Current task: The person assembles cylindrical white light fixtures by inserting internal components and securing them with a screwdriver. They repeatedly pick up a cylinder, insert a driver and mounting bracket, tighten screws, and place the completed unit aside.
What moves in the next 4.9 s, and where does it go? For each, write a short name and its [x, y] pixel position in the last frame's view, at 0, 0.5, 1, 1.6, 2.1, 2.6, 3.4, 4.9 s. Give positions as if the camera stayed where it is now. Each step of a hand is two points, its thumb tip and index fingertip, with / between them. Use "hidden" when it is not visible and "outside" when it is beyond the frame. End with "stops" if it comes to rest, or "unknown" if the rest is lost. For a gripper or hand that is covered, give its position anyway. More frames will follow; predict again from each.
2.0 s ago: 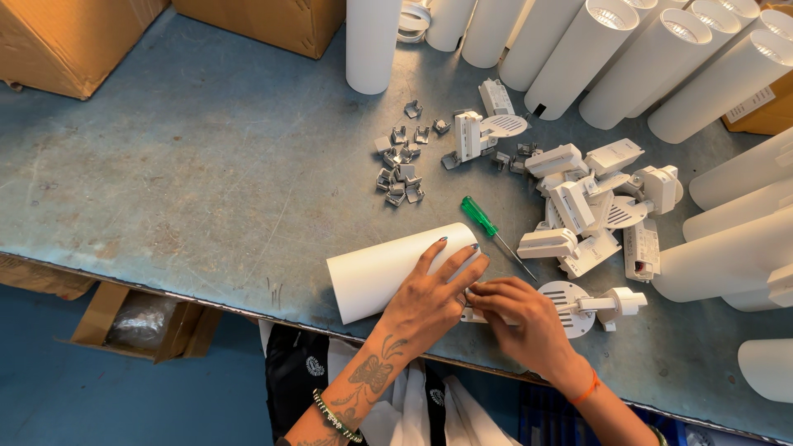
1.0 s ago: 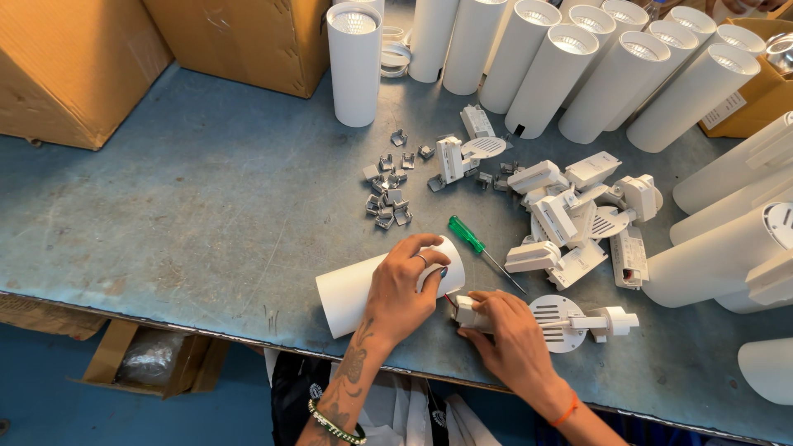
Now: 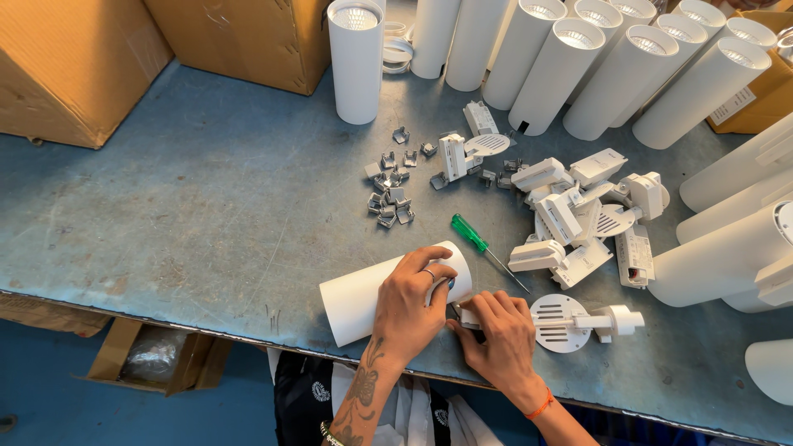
white cylindrical light housing: [392, 292] [389, 292] [388, 291] [383, 285] [385, 278] [381, 293] [446, 273] [446, 285]
white vented cap with bracket and driver: [560, 323] [557, 320] [556, 320] [559, 319] [551, 292] [544, 300] [670, 188] [486, 221]
left hand: [444, 281]/[450, 277] [441, 279]/[448, 274] [439, 278]/[446, 273] [453, 265]/[440, 231] [459, 281]/[436, 230] [439, 314]/[443, 244] [472, 307]/[432, 232] [457, 248]/[454, 217]
right hand: [448, 322]/[465, 307] [453, 322]/[461, 302] [445, 323]/[463, 305] [479, 320]/[493, 288] [485, 282]/[493, 240] [573, 311]/[608, 275] [718, 221]/outside [497, 272]/[484, 263]

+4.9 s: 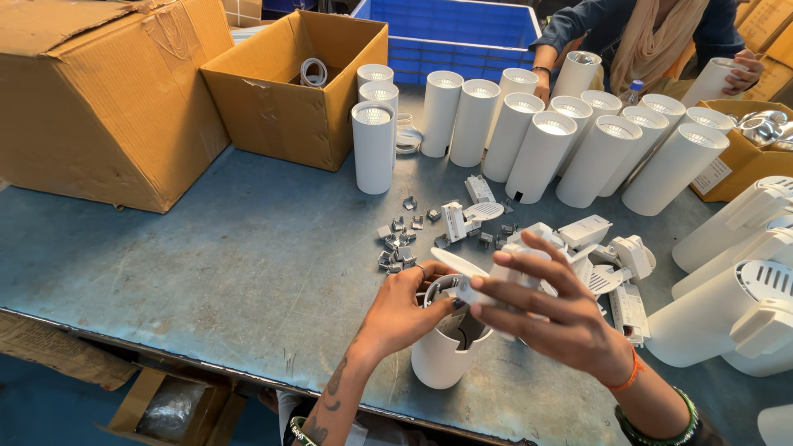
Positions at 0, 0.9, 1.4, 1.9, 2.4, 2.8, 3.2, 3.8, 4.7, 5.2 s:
white cylindrical light housing: [449, 337] [450, 343] [464, 335] [465, 327] [466, 328] [468, 333] [468, 338] [461, 347] [456, 342] [460, 356]
white vented cap with bracket and driver: [477, 275] [476, 311] [495, 311] [496, 313] [494, 294] [487, 304] [489, 314] [482, 328] [478, 326] [477, 338]
left hand: [458, 302]/[455, 274] [478, 353]/[427, 241] [500, 352]/[466, 279] [500, 354]/[464, 286] [504, 358]/[434, 259] [506, 360]/[438, 261] [500, 361]/[447, 263] [487, 373]/[474, 303] [484, 368]/[467, 302] [500, 377]/[461, 310]
right hand: [490, 322]/[476, 311] [486, 363]/[480, 366] [522, 370]/[497, 362] [548, 351]/[555, 273] [530, 370]/[551, 319] [519, 376]/[534, 341] [520, 386]/[532, 342] [495, 395]/[538, 344] [565, 377]/[513, 313] [480, 378]/[535, 332]

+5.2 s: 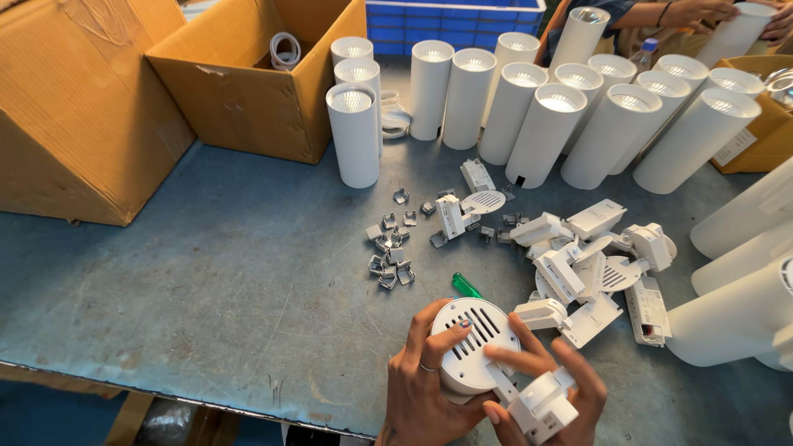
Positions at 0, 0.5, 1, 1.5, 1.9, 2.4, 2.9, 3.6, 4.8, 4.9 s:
white cylindrical light housing: [463, 372] [463, 378] [467, 379] [468, 376] [470, 374] [473, 373] [474, 368] [474, 365] [477, 337] [480, 335]
white vented cap with bracket and driver: [481, 351] [480, 360] [481, 361] [482, 366] [484, 362] [485, 360] [491, 353] [491, 349] [509, 310] [511, 309]
left hand: [507, 391]/[462, 322] [512, 394]/[466, 336] [515, 397]/[465, 337] [515, 393]/[467, 341] [510, 385]/[466, 337] [511, 384]/[469, 329] [511, 378]/[471, 327] [516, 370]/[471, 324] [412, 303]/[415, 284] [425, 304]/[428, 288]
right hand: [487, 396]/[545, 342] [491, 405]/[546, 369] [502, 410]/[538, 377] [540, 413]/[528, 375] [558, 401]/[554, 368] [524, 402]/[547, 389] [563, 387]/[560, 362] [597, 380]/[512, 347] [475, 343]/[516, 301] [475, 346]/[521, 301]

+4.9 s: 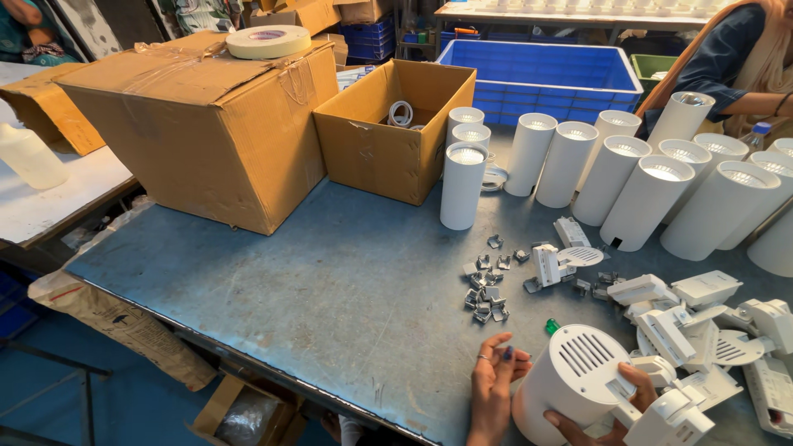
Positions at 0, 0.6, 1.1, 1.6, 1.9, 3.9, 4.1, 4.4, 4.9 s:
white cylindrical light housing: [564, 393] [563, 387] [558, 383] [555, 371] [554, 370] outside outside hidden hidden
white vented cap with bracket and driver: [600, 370] [592, 369] [586, 368] [573, 357] [571, 355] outside outside hidden hidden
left hand: [507, 348]/[508, 335] [520, 361]/[525, 361] [515, 361]/[520, 361] [509, 358]/[513, 358] [510, 356]/[513, 356] unknown
right hand: [556, 404]/[612, 363] [545, 401]/[610, 357] [564, 381]/[617, 328] [556, 360]/[600, 306] [552, 360]/[594, 306] unknown

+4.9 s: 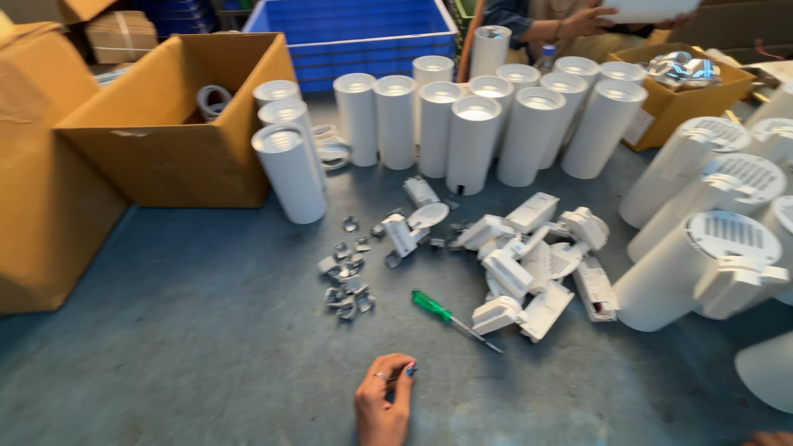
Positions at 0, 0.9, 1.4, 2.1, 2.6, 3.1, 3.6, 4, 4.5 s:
white cylindrical light housing: [471, 146] [471, 146] [471, 146] [463, 162] [396, 258] [357, 374] [354, 366] [336, 364] [333, 370]
green-handled screwdriver: [451, 318] [447, 305] [433, 306] [432, 313] [444, 302] stops
left hand: [406, 367]/[409, 362] [386, 324]/[390, 322] [489, 170]/[473, 134] [465, 186]/[455, 120] [365, 288]/[329, 248] [340, 434]/[302, 370] [347, 418]/[314, 346] [388, 374]/[366, 319] [380, 384]/[362, 316]
right hand: [703, 444]/[709, 420] [422, 353]/[414, 322] [381, 345]/[387, 321] [394, 372]/[393, 353] [426, 312]/[407, 288] [411, 378]/[392, 302] [416, 369]/[407, 359] [414, 351]/[405, 351] [409, 355]/[405, 354]

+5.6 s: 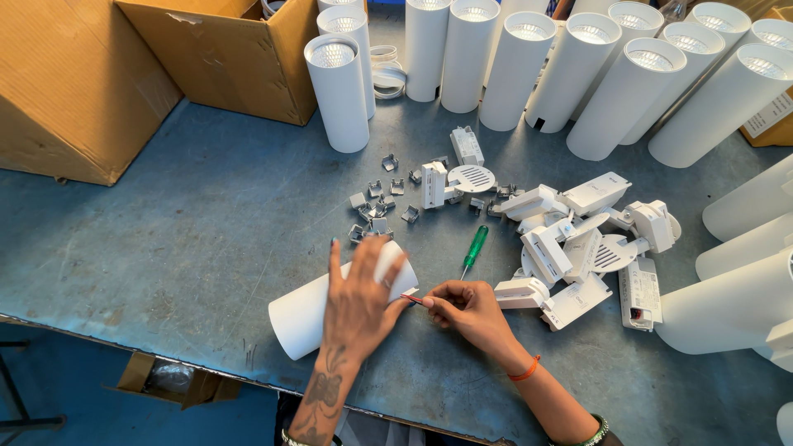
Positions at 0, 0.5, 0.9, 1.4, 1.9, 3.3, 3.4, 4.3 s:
white cylindrical light housing: [343, 301] [345, 301] [346, 300] [348, 301] [326, 314] [333, 306] [333, 306] [327, 315]
white vented cap with bracket and driver: [549, 294] [549, 294] [549, 294] [549, 294] [549, 294] [561, 304] [564, 310] [588, 357]
left hand: [408, 301]/[404, 258] [411, 304]/[412, 297] [413, 297]/[411, 297] [413, 300]/[413, 300] [391, 303]/[398, 299] [401, 293]/[408, 291] [401, 293]/[408, 290] [401, 307]/[407, 304]
right hand: [426, 300]/[423, 305] [432, 299]/[427, 308] [433, 295]/[427, 302] [430, 300]/[426, 304] [461, 272]/[457, 265] [674, 295]/[637, 264] [683, 304]/[641, 274] [665, 373]/[690, 348]

